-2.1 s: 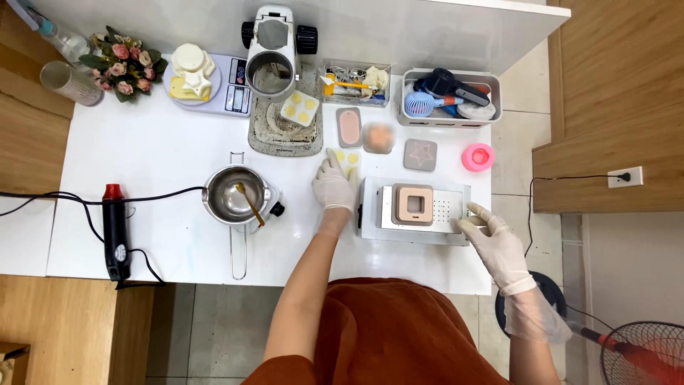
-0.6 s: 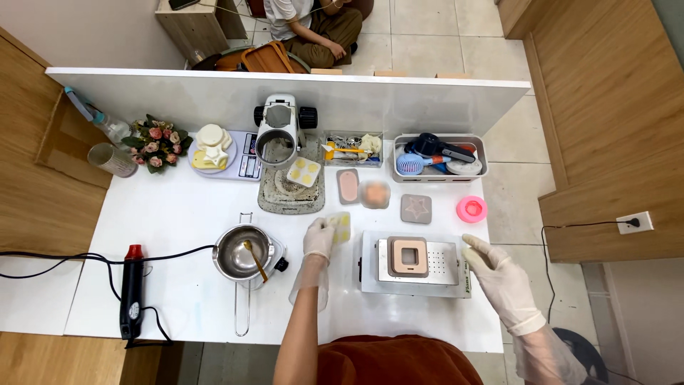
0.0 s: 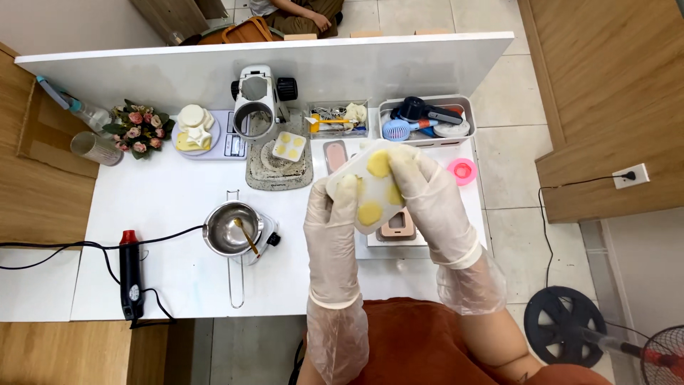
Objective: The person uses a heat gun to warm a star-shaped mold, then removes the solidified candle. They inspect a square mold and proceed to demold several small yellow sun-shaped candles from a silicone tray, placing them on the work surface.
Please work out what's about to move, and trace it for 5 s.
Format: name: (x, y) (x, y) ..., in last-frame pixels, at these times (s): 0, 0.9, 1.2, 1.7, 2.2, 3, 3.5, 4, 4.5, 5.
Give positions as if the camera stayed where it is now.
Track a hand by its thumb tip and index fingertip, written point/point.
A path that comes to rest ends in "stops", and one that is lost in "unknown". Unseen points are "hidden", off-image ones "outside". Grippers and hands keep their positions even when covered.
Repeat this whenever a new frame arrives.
white silicone mold tray: (373, 187) (393, 210) (373, 193) (381, 199) (368, 187) (386, 187) (386, 181) (395, 187) (381, 193) (353, 175)
yellow sun-shaped candle: (395, 192) (415, 211) (391, 180) (368, 185) (353, 173) (366, 187) (373, 195) (385, 204) (370, 211) (355, 198)
yellow sun-shaped candle: (369, 213) (392, 234) (386, 212) (397, 186) (394, 178) (390, 166) (374, 164) (381, 172) (362, 181) (335, 174)
yellow sun-shaped candle: (379, 163) (393, 188) (358, 175) (365, 216) (363, 204) (382, 211) (396, 207) (410, 204) (394, 189) (376, 174)
left hand: (344, 185)/(346, 171) (364, 185)/(374, 188) (341, 180)/(356, 180) (351, 182)/(363, 184) (331, 178)/(347, 174) (344, 171)/(359, 179) (355, 183)/(380, 190) (364, 189)/(386, 197) (350, 183)/(379, 176) (332, 188)/(353, 168)
right hand: (398, 159)/(383, 152) (412, 168)/(398, 174) (407, 166)/(394, 170) (401, 163)/(404, 146) (369, 186)/(370, 150) (393, 178)/(391, 166) (390, 177)/(379, 170) (398, 176)/(388, 165) (383, 183)/(384, 157) (359, 209)/(361, 189)

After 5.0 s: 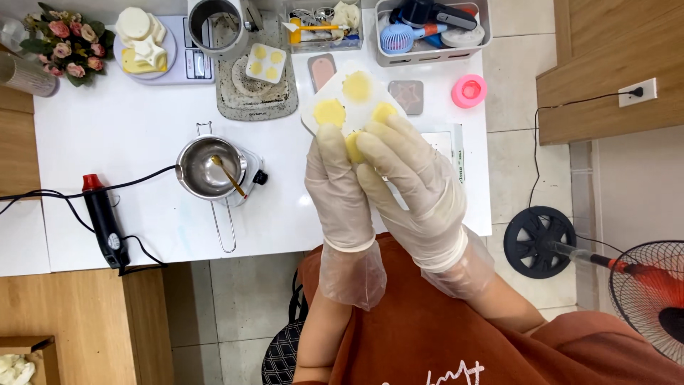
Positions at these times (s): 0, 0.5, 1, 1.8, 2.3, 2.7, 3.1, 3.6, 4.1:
white silicone mold tray: (354, 115) (350, 126) (340, 134) (335, 133) (357, 123) (380, 128) (362, 127) (345, 124) (346, 125)
yellow sun-shaped candle: (356, 147) (361, 157) (358, 159) (359, 157) (357, 153) (360, 141) (342, 133) (355, 137) (361, 141)
yellow sun-shaped candle: (329, 113) (335, 123) (332, 124) (332, 124) (337, 114) (368, 103) (357, 102) hidden hidden
yellow sun-shaped candle: (384, 113) hidden hidden hidden (387, 130) (396, 150) (372, 151) hidden hidden
left hand: (326, 134)/(350, 104) (325, 149)/(346, 106) (321, 156)/(347, 136) (326, 155)/(350, 140) (323, 144)/(353, 134) (326, 128)/(370, 129) (301, 117)/(346, 95) (321, 139)/(345, 137) (333, 145)/(351, 146)
right hand: (362, 161)/(368, 138) (352, 178)/(379, 122) (346, 180)/(372, 123) (353, 178)/(366, 128) (389, 145)/(401, 98) (401, 108)/(400, 77) (381, 139)/(392, 109) (351, 155)/(369, 112) (344, 154)/(363, 112)

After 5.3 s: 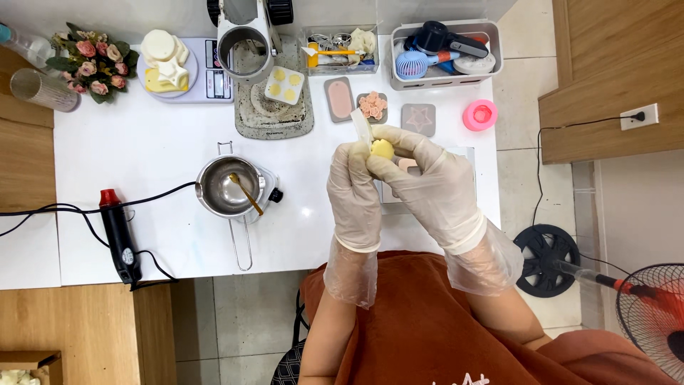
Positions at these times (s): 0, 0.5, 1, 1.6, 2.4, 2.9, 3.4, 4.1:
white silicone mold tray: (363, 137) (372, 133) (370, 146) (341, 179) (342, 188) (382, 192) (381, 176) (385, 179)
yellow sun-shaped candle: (382, 151) (380, 151) (428, 147) (449, 156) (444, 155) hidden hidden hidden
yellow sun-shaped candle: hidden (373, 116) (364, 126) (335, 161) (339, 171) (379, 172) (376, 155) (378, 161)
yellow sun-shaped candle: hidden hidden (382, 165) (353, 193) (353, 202) (387, 212) (385, 198) (389, 211)
left hand: (360, 151)/(374, 151) (352, 150)/(368, 149) (327, 153)/(350, 146) (306, 183)/(326, 184) (310, 190)/(327, 190) (341, 189)/(358, 186) (356, 163)/(367, 164) (354, 171)/(368, 169)
right hand: (371, 162)/(382, 128) (383, 160)/(388, 133) (427, 158)/(436, 140) (445, 160)/(446, 153) (443, 167)/(452, 147) (425, 164)/(414, 144) (409, 152)/(411, 125) (369, 185)/(381, 133)

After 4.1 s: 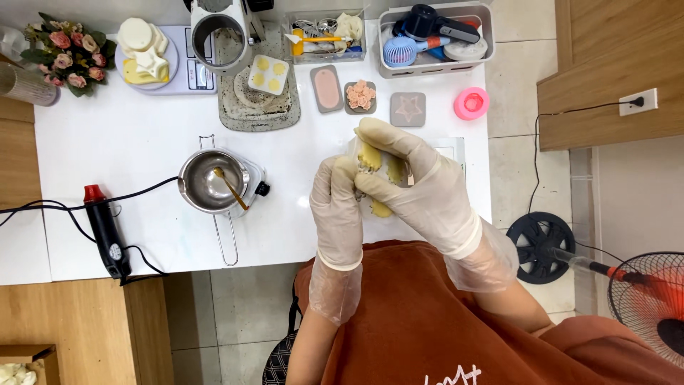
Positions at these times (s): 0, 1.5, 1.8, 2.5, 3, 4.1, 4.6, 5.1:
white silicone mold tray: (376, 174) (353, 159) (349, 152) (355, 149) (353, 148) (344, 159) (345, 169) (342, 172)
yellow sun-shaped candle: (370, 156) (341, 168) (353, 172) (358, 169) (359, 163) (463, 133) (456, 145) (456, 143)
yellow sun-shaped candle: (381, 207) hidden hidden hidden hidden (365, 153) (366, 163) (361, 168)
left hand: (345, 166)/(359, 164) (324, 165)/(346, 159) (333, 169)/(349, 157) (345, 165)/(358, 160) (345, 163)/(360, 159) (300, 162)/(322, 159) (303, 169)/(322, 173) (303, 171)/(319, 175)
right hand: (360, 181)/(372, 128) (341, 185)/(358, 127) (344, 185)/(365, 131) (354, 173)/(365, 132) (359, 168)/(368, 134) (478, 127)/(460, 120) (454, 140)/(453, 132) (460, 138)/(457, 127)

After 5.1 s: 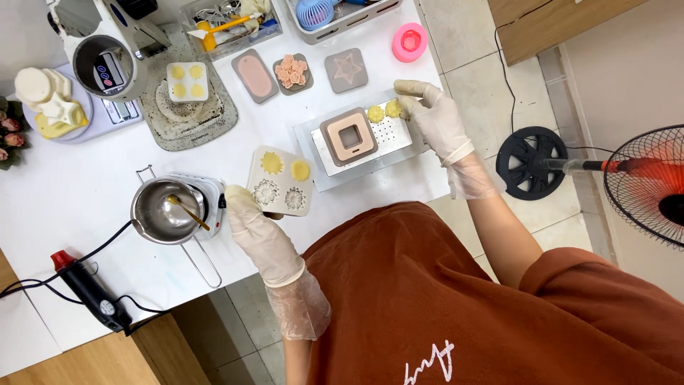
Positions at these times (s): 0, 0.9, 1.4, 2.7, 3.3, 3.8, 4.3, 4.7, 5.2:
white silicone mold tray: (281, 181) (303, 172) (310, 182) (317, 177) (293, 163) (297, 146) (310, 170) (322, 173) (266, 118)
yellow sun-shaped candle: (300, 170) (322, 158) (325, 168) (310, 156) (270, 146) (271, 144) (286, 179) (306, 192) (279, 147)
left hand: (236, 196)/(260, 190) (255, 199)/(274, 177) (274, 174)/(290, 170) (240, 171)/(282, 163) (246, 156)/(266, 134) (250, 159)/(267, 134) (237, 157)/(291, 160) (280, 162)/(310, 163) (236, 137)/(274, 119)
right hand: (403, 101)/(398, 89) (347, 134)/(318, 122) (313, 151)/(294, 143) (334, 137)/(319, 134) (279, 178)/(269, 122) (302, 133)/(311, 73) (308, 138)/(284, 120) (311, 143)/(287, 129) (292, 183)/(287, 145)

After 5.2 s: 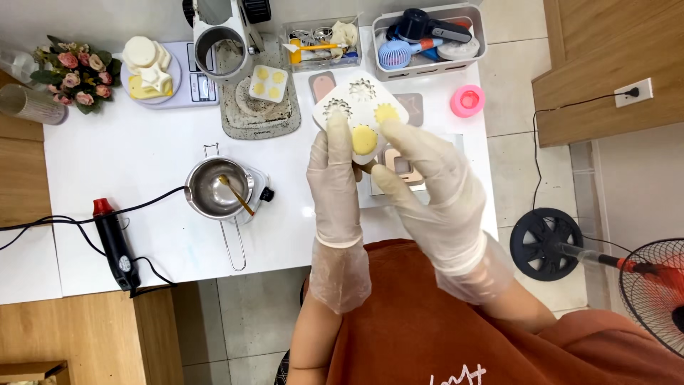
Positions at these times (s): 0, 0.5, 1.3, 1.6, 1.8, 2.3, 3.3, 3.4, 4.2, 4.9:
white silicone mold tray: (360, 114) (340, 117) (347, 121) (348, 119) (350, 122) (353, 127) (359, 134) (351, 140) (346, 151) (354, 151)
yellow sun-shaped candle: (363, 140) (365, 144) (375, 142) (377, 142) (376, 144) (376, 140) (429, 141) (452, 149) (430, 166) (428, 167)
left hand: (336, 121)/(362, 118) (333, 138)/(344, 104) (356, 148)/(361, 126) (357, 151)/(366, 139) (357, 152)/(365, 137) (364, 148)/(376, 159) (343, 147)/(358, 144) (339, 147)/(354, 144) (331, 158)/(343, 154) (338, 158)/(352, 157)
right hand: (376, 168)/(395, 128) (359, 175)/(385, 130) (365, 157)/(377, 120) (369, 156)/(382, 116) (367, 161)/(376, 123) (377, 151)/(376, 122) (442, 138)/(433, 129) (461, 146)/(456, 137) (440, 171)/(444, 154) (432, 173)/(438, 158)

